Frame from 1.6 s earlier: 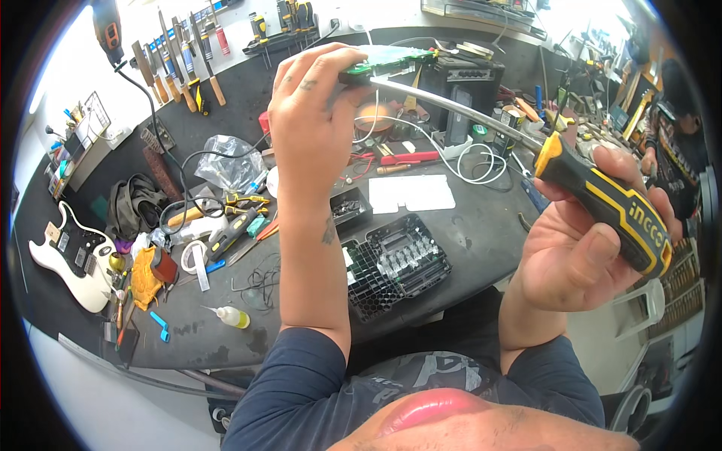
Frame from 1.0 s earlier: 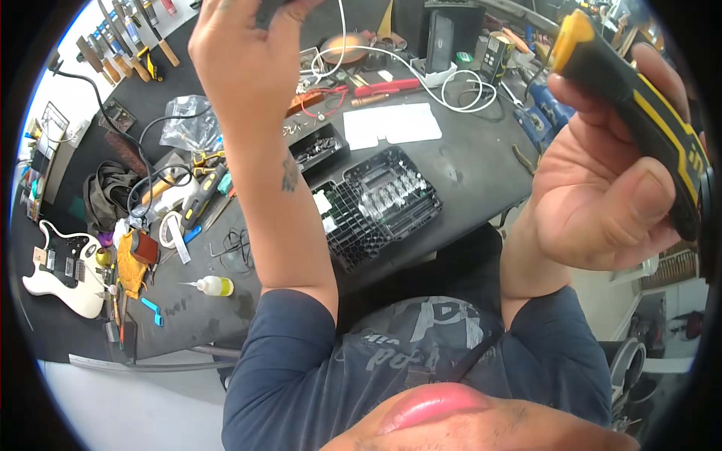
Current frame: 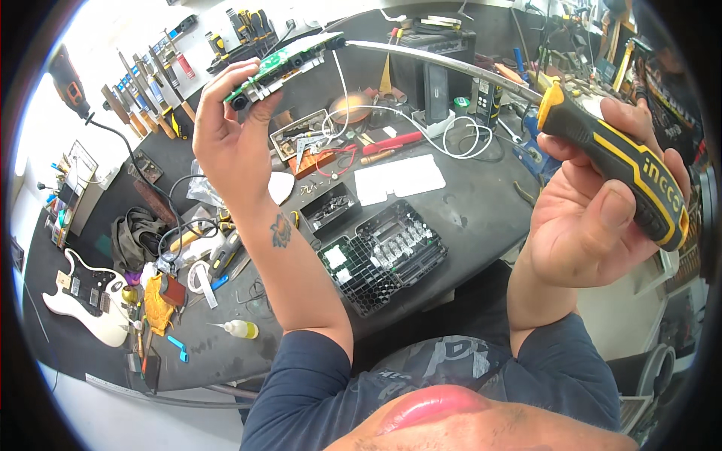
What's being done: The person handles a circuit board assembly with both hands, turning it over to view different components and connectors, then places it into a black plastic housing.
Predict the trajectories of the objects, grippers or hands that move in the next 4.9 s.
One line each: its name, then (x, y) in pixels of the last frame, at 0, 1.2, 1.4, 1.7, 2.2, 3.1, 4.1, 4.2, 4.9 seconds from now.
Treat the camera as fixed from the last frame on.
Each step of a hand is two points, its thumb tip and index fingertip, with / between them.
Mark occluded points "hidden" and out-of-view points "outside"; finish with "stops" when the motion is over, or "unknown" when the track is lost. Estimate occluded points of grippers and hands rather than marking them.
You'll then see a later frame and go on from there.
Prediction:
green circuit board with LCD display: (287, 68) (297, 73) (306, 70) (278, 78) (271, 80) (278, 77) (289, 69) (289, 69) (293, 58)
yellow and black Ingco screwdriver: (551, 108) (492, 95) (581, 147) (519, 136) (470, 175) (469, 165) stops
left hand: (278, 87)/(252, 65) (285, 94)/(264, 66) (285, 90)/(272, 63) (272, 97)/(245, 73) (272, 100)/(238, 75) (279, 102)/(236, 71) (287, 90)/(244, 68) (288, 89)/(245, 66) (291, 73)/(251, 55)
right hand: (629, 201)/(673, 126) (555, 182)/(628, 99) (627, 296)/(687, 179) (513, 159)/(539, 110) (462, 185)/(444, 171) (323, 79)/(332, 36) (328, 73)/(341, 34) (331, 72)/(340, 34) (328, 62)/(345, 36)

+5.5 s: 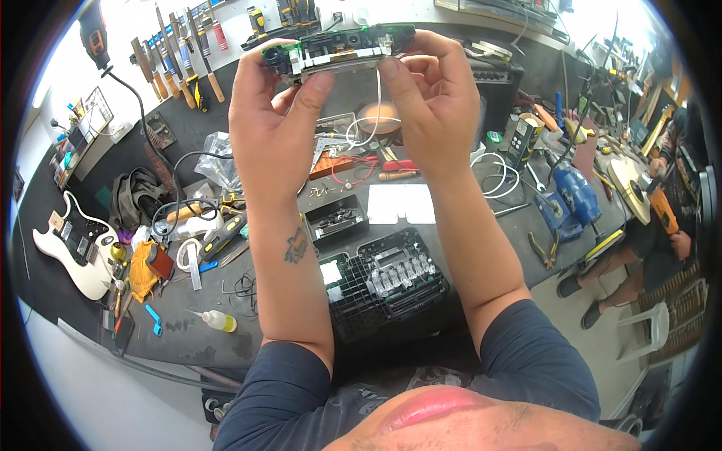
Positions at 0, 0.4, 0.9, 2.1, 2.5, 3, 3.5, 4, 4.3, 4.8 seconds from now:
green circuit board with LCD display: (338, 52) (338, 53) (342, 53) (343, 56) (347, 62) (346, 79) (341, 92) (343, 90) (345, 86) (347, 70)
left hand: (331, 67)/(298, 44) (333, 65)/(303, 52) (332, 67)/(300, 47) (335, 65)/(302, 38) (339, 65)/(307, 45) (345, 69)/(311, 46) (347, 64)/(312, 49) (354, 70)/(313, 46) (356, 74)/(314, 42) (334, 63)/(306, 44)
right hand: (379, 61)/(398, 41) (379, 61)/(399, 43) (380, 61)/(399, 39) (383, 59)/(401, 44) (384, 56)/(403, 43) (375, 60)/(396, 52) (371, 63)/(386, 63) (376, 61)/(381, 62) (381, 58)/(385, 56) (372, 72)/(408, 53)

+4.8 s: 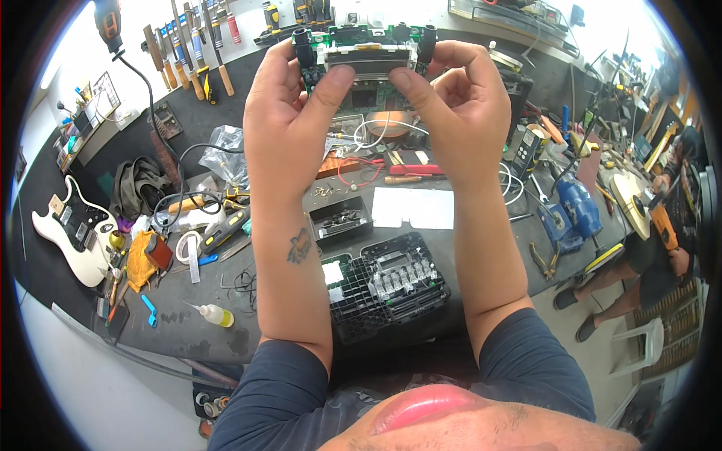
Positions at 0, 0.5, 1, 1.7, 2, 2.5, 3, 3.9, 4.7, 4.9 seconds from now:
left hand: (354, 62)/(326, 41) (356, 67)/(326, 44) (361, 66)/(328, 43) (384, 68)/(342, 52) (332, 59)/(328, 38) (337, 69)/(325, 39) (343, 64)/(319, 32) (330, 69)/(322, 44) (345, 87)/(283, 42) unknown
right hand: (391, 74)/(426, 58) (394, 76)/(431, 58) (401, 71)/(427, 51) (421, 58)/(421, 57) (442, 65)/(451, 63) (455, 70)/(466, 56) (452, 62)/(455, 48) (438, 75)/(443, 47) (449, 64)/(446, 49) (451, 64)/(448, 49)

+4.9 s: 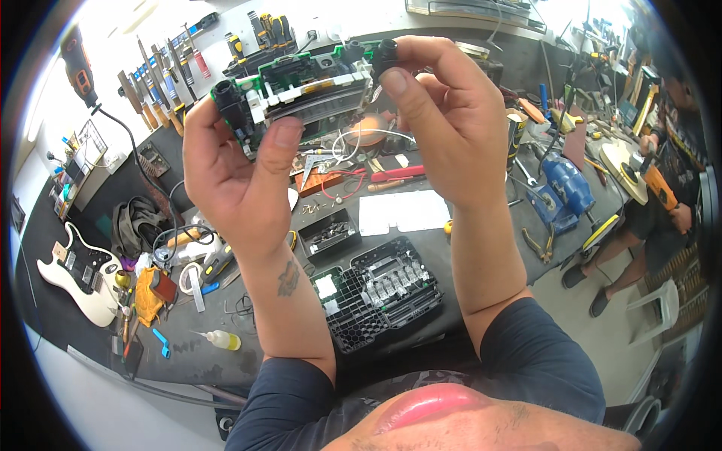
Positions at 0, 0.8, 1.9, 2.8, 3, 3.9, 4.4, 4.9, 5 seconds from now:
green circuit board with LCD display: (310, 92) (305, 100) (305, 88) (321, 83) (323, 82) (344, 76) (327, 84) (349, 146) (354, 174)
right hand: (386, 72)/(385, 56) (381, 73)/(380, 62) (389, 88)/(397, 51) (375, 73)/(380, 49) (375, 71)/(380, 48) (385, 72)/(388, 40) (382, 75)/(384, 45) (389, 120)/(386, 106) (381, 142)/(378, 137)

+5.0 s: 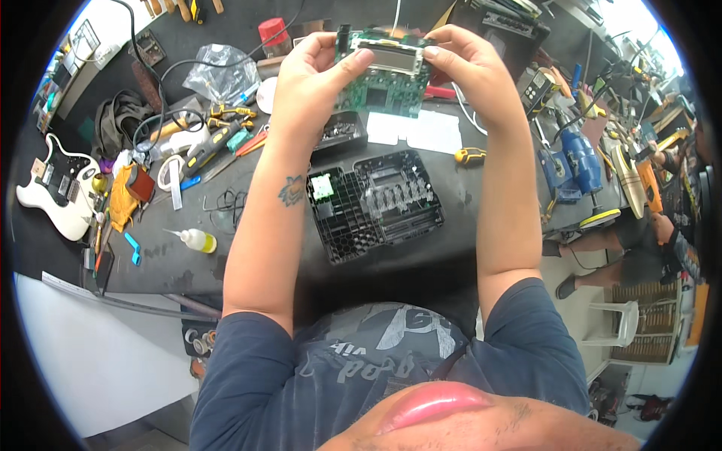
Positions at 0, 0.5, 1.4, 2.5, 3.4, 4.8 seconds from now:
green circuit board with LCD display: (384, 70) (354, 103) hidden hidden hidden (360, 85)
left hand: (370, 52)/(355, 37) (346, 93)/(330, 77) (380, 61)/(395, 70) (450, 66)/(460, 63) (403, 20)/(426, 5) (347, 100)/(326, 73)
right hand: (424, 45)/(418, 41) (391, 83)/(387, 76) (500, 48)/(486, 50) (503, 67)/(437, 41) (527, 65)/(459, 19) (382, 95)/(396, 70)

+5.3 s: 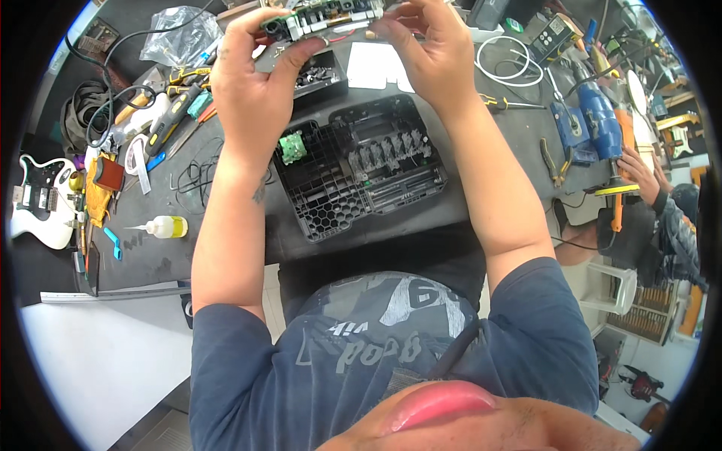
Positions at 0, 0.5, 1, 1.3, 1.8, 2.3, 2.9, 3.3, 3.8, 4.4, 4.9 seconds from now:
green circuit board with LCD display: (327, 17) (335, 17) (320, 21) (339, 22) (341, 25) (343, 26) (341, 21) (342, 22) (342, 22) (341, 23) (335, 20)
left hand: (311, 38)/(281, 9) (311, 42)/(287, 14) (295, 45)/(272, 22) (322, 41)/(294, 11) (319, 41)/(293, 14) (323, 42)/(295, 14) (329, 44)/(292, 13) (328, 45)/(293, 13) (332, 45)/(291, 14) (331, 45)/(292, 13) (324, 38)/(286, 8)
right hand: (374, 21)/outside (374, 29)/outside (354, 35)/(374, 5) (375, 30)/(392, 2) (373, 29)/(390, 0) (374, 29)/outside (374, 29)/(389, 2) (375, 29)/(393, 4) (375, 31)/(390, 3) (375, 28)/(390, 1) (369, 33)/(388, 5)

